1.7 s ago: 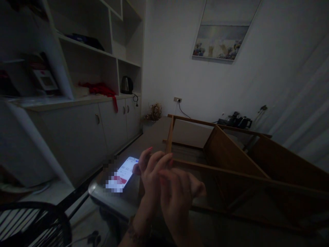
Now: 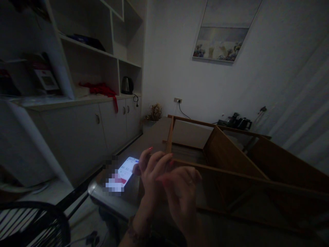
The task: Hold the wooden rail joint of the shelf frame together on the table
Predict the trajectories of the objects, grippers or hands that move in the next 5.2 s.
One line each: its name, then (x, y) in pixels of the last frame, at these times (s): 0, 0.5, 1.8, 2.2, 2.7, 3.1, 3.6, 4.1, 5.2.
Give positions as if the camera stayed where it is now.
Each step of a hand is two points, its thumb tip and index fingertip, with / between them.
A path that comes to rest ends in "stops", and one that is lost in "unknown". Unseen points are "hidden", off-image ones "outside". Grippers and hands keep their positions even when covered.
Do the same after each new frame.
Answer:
right hand: (166, 179)/(159, 183) (166, 177)/(160, 184) (172, 182)/(167, 181) (165, 178)/(160, 185) (168, 181)/(167, 180) (162, 181)/(159, 186) (169, 184)/(165, 182) (163, 181)/(159, 187) (162, 181)/(157, 167)

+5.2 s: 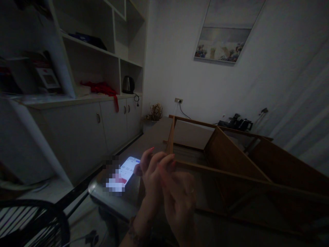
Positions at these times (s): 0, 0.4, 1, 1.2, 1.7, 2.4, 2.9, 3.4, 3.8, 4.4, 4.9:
right hand: (164, 182)/(159, 168) (166, 182)/(162, 180) (163, 185)/(156, 182) (165, 185)/(163, 192) (170, 185)/(163, 183) (168, 184)/(167, 178) (165, 181)/(159, 184) (166, 182)/(158, 175) (161, 183)/(151, 177) (171, 185)/(170, 187) (166, 186)/(157, 174)

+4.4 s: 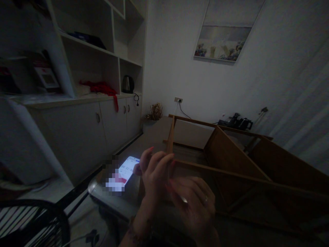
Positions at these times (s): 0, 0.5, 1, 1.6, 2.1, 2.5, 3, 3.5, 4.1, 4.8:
right hand: (171, 185)/(169, 187) (165, 185)/(157, 174) (166, 192)/(155, 182) (156, 183)/(157, 180) (163, 187)/(161, 182) (169, 184)/(164, 175) (173, 187)/(168, 188) (169, 191)/(159, 180) (170, 192)/(157, 177) (164, 182)/(161, 179)

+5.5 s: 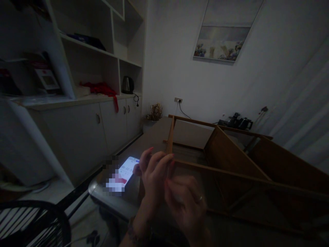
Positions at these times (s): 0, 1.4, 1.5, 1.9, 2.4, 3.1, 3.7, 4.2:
right hand: (170, 184)/(166, 187) (174, 182)/(164, 173) (173, 183)/(164, 176) (176, 185)/(176, 191) (164, 186)/(163, 178) (174, 176)/(168, 169) (166, 189)/(157, 177) (157, 184)/(159, 182)

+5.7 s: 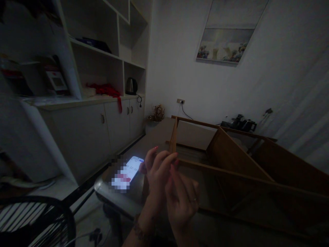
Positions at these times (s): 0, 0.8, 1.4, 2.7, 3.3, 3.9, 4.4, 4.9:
right hand: (169, 181)/(171, 170) (169, 172)/(165, 185) (171, 178)/(171, 172) (173, 182)/(172, 173) (172, 177)/(166, 180) (169, 176)/(167, 183) (171, 179)/(167, 171) (167, 184)/(166, 187)

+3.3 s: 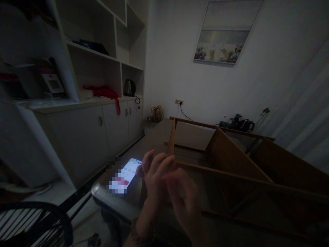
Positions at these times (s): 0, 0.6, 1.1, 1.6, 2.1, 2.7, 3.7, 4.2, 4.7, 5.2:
right hand: (170, 180)/(164, 183) (166, 179)/(164, 186) (168, 182)/(164, 173) (165, 187)/(164, 190) (176, 186)/(169, 181) (170, 183)/(167, 181) (165, 183)/(173, 165) (175, 186)/(168, 182) (167, 181)/(159, 183) (162, 182)/(160, 176)

